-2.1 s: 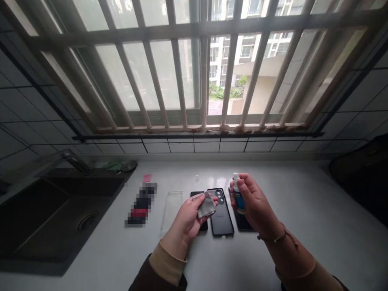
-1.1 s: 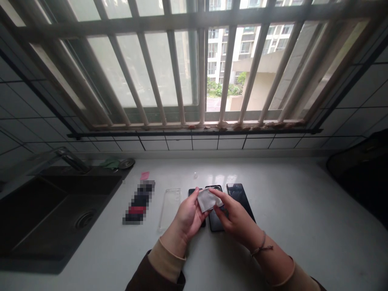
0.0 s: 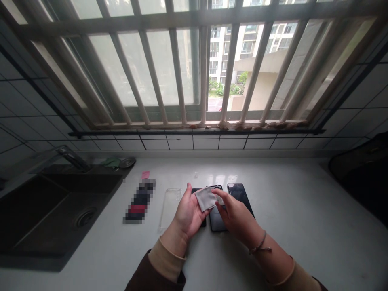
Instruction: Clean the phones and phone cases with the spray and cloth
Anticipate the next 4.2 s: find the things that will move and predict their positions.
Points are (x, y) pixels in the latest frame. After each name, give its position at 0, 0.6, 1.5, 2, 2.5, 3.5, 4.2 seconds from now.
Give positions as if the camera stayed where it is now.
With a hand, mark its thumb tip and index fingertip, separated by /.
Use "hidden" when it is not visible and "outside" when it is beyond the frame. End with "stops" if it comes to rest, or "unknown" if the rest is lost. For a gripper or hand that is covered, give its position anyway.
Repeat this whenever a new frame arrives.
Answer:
small spray bottle: (221, 203) (220, 203) (234, 192) (213, 166) (201, 167) stops
gray cleaning cloth: (206, 199) (206, 199) (211, 211) (214, 219) (212, 216) (213, 209) (225, 199)
left hand: (191, 184)/(211, 186) (193, 183)/(211, 187) (211, 195)/(219, 199) (215, 200)/(220, 207) (212, 196)/(219, 204) (208, 193)/(217, 193) (185, 186)/(186, 190)
right hand: (219, 204)/(212, 192) (218, 205)/(211, 192) (226, 191)/(226, 191) (210, 167)/(211, 163) (201, 170)/(200, 163) (217, 193)/(216, 210) (229, 187)/(223, 191)

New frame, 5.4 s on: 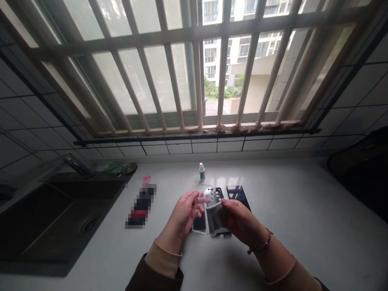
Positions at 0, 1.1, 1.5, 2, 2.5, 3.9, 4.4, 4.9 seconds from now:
gray cleaning cloth: (216, 217) (229, 192) (210, 199) (208, 202) (197, 219) (201, 214) (222, 201) (220, 201)
clear phone case: (205, 210) (213, 216) (217, 225) (214, 224) (200, 209) (201, 209) (197, 206) (214, 203)
left hand: (199, 192)/(202, 195) (201, 190)/(215, 193) (206, 194)/(219, 191) (203, 192)/(219, 193) (188, 187)/(202, 187) (189, 189)/(204, 189) (187, 184)/(197, 184) (223, 210)/(211, 185)
right hand: (221, 200)/(211, 208) (229, 189)/(224, 189) (213, 206)/(204, 193) (213, 208)/(202, 198) (204, 228)/(192, 224) (209, 222)/(195, 215) (229, 193)/(218, 193) (226, 200)/(216, 189)

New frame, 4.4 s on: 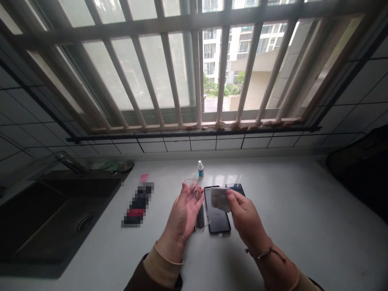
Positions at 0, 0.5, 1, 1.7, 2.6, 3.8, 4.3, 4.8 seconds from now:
gray cleaning cloth: (221, 200) (219, 200) (213, 199) (209, 208) (233, 191) (210, 211) (207, 217) (229, 194)
clear phone case: (196, 205) (213, 203) (210, 200) (199, 196) (206, 220) (191, 202) (190, 198) (201, 207)
left hand: (185, 183)/(196, 183) (222, 209)/(210, 184) (215, 204)/(208, 184) (189, 191)/(189, 177) (201, 190)/(218, 197) (180, 188)/(188, 184) (177, 184)/(189, 180) (194, 186)/(211, 188)
right hand: (228, 192)/(217, 192) (226, 199)/(216, 188) (217, 209)/(209, 192) (213, 210)/(202, 198) (244, 188)/(232, 185) (214, 214)/(203, 205) (215, 214)/(202, 211) (240, 188)/(229, 188)

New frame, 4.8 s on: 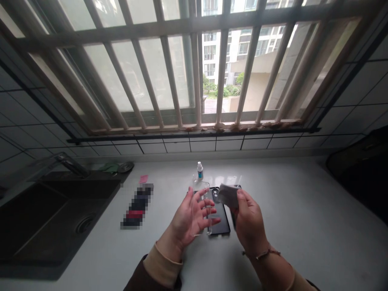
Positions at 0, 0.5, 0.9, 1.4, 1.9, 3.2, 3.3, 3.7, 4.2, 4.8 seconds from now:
gray cleaning cloth: (229, 196) (221, 198) (206, 207) (198, 228) (194, 221) (215, 213) stops
clear phone case: (200, 209) (211, 228) (206, 224) (200, 209) (193, 212) (170, 211) (170, 211) (171, 210) (170, 205) (168, 211)
left hand: (193, 187)/(210, 189) (214, 199)/(226, 218) (210, 199)/(219, 213) (198, 190)/(214, 202) (186, 188)/(204, 195) (170, 193)/(171, 197) unknown
right hand: (239, 190)/(228, 190) (227, 201)/(218, 193) (214, 215)/(205, 209) (205, 244)/(194, 243) (202, 242)/(192, 240) (224, 211)/(215, 215) stops

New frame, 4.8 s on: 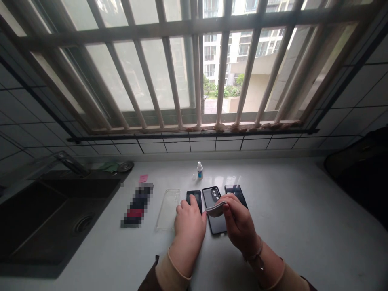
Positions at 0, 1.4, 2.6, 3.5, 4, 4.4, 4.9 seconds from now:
gray cleaning cloth: (216, 209) (229, 194) (199, 220) (207, 203) (231, 194) (229, 190) (230, 184)
lilac smartphone: (194, 204) (205, 202) (203, 199) (204, 199) (201, 197) (219, 222) (212, 209)
left hand: (201, 211)/(191, 196) (199, 193)/(214, 194) (193, 189)/(210, 193) (198, 190)/(212, 190) (193, 187)/(210, 189) (211, 201)/(234, 219) (205, 194)/(221, 197)
right hand: (225, 207)/(216, 211) (237, 185)/(228, 187) (208, 229)/(194, 218) (215, 212)/(203, 202) (238, 187)/(229, 189) (240, 185)/(228, 184) (237, 191)/(228, 182)

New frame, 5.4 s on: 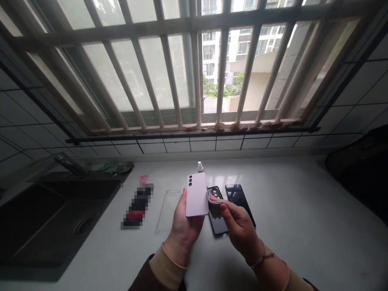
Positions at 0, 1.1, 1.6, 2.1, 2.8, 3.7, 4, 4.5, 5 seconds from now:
gray cleaning cloth: (215, 202) (227, 191) (207, 221) (196, 233) (213, 218) (214, 215) (214, 216) (218, 206) (227, 202)
lilac smartphone: (197, 195) (216, 217) (206, 200) (194, 201) (192, 199) (171, 207) (172, 207) (173, 204) (173, 194)
left hand: (189, 189)/(201, 183) (222, 209)/(223, 211) (204, 192)/(209, 195) (197, 188)/(200, 196) (199, 201)/(189, 194) (176, 208)/(164, 207) (179, 209)/(167, 207) (179, 204)/(168, 202) (192, 195)/(186, 200)
right hand: (221, 208)/(210, 198) (233, 194)/(222, 190) (218, 227)/(204, 221) (206, 240)/(195, 238) (222, 220)/(211, 222) (223, 215)/(213, 217) (223, 215)/(213, 218) (227, 206)/(218, 210) (237, 197)/(226, 200)

